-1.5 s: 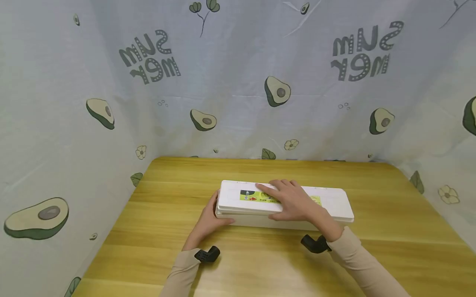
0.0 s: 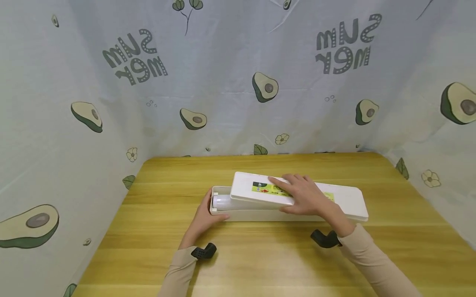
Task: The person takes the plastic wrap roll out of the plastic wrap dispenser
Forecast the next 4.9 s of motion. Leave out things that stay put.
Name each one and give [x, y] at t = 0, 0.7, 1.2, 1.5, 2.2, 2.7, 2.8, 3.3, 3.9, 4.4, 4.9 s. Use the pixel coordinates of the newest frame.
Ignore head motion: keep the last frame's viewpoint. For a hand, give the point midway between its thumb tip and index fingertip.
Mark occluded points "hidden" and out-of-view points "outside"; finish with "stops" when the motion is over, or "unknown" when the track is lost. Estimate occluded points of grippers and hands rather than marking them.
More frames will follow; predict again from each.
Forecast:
white dispenser lid with green label: [299, 196] [312, 196] [316, 196] [320, 196] [331, 198] [340, 199] [343, 199] [353, 202] [366, 203] [379, 206] [389, 209]
right hand: [283, 195] [295, 193] [300, 191] [304, 191] [314, 191] [322, 191] [324, 192] [333, 191] [344, 190] [356, 192] [365, 194]

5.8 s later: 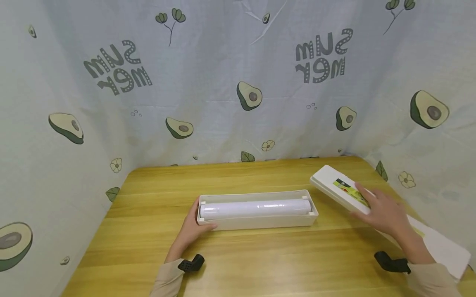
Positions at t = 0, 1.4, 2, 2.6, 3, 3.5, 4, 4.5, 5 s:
white dispenser lid with green label: [385, 215] [396, 218] [402, 220] [410, 223] [415, 224] [418, 227] [421, 228] stops
right hand: [362, 197] [379, 197] [386, 198] [396, 199] [400, 201] [407, 203] [411, 208] [414, 210] [413, 211]

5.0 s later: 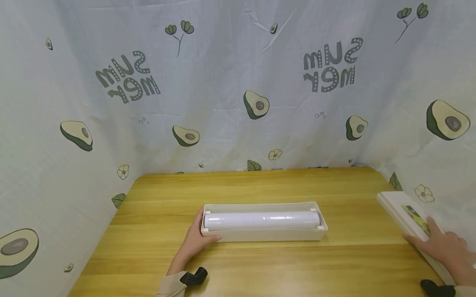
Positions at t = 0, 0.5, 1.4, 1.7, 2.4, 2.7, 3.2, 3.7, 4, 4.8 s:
white dispenser lid with green label: [443, 249] [441, 249] [436, 246] [434, 244] [424, 235] stops
right hand: [433, 227] [433, 228] [420, 222] [412, 217] [382, 210] [375, 210] [361, 208] [352, 202] [348, 199] [340, 196]

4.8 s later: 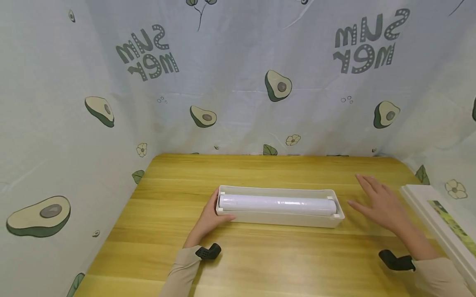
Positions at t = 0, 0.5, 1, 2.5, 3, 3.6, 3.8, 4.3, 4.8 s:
right hand: [363, 189] [360, 189] [353, 188] [333, 189] [329, 190] [323, 191] [321, 192] [315, 193] [312, 196]

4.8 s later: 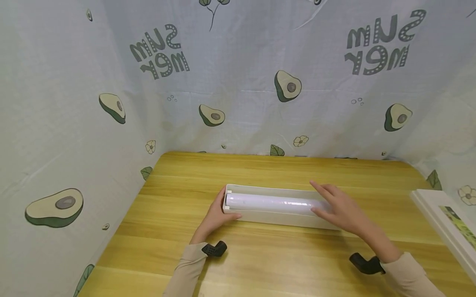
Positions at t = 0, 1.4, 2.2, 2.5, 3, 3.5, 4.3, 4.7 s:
plastic wrap roll: [283, 205] [282, 203] [281, 204] [280, 203] [285, 201] [286, 197] [294, 194] [298, 194]
right hand: [320, 197] [306, 200] [304, 204] [305, 204] [311, 204] [313, 200] [322, 199] [327, 200]

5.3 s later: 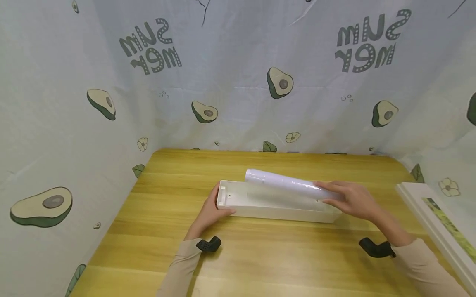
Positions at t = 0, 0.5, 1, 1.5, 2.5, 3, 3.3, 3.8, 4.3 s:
plastic wrap roll: [298, 186] [303, 186] [308, 184] [313, 185] [328, 185] [336, 186] [341, 187] [350, 191] [357, 192]
right hand: [329, 194] [334, 195] [341, 196] [345, 196] [360, 200] [369, 201] [374, 203] [383, 207] [390, 207]

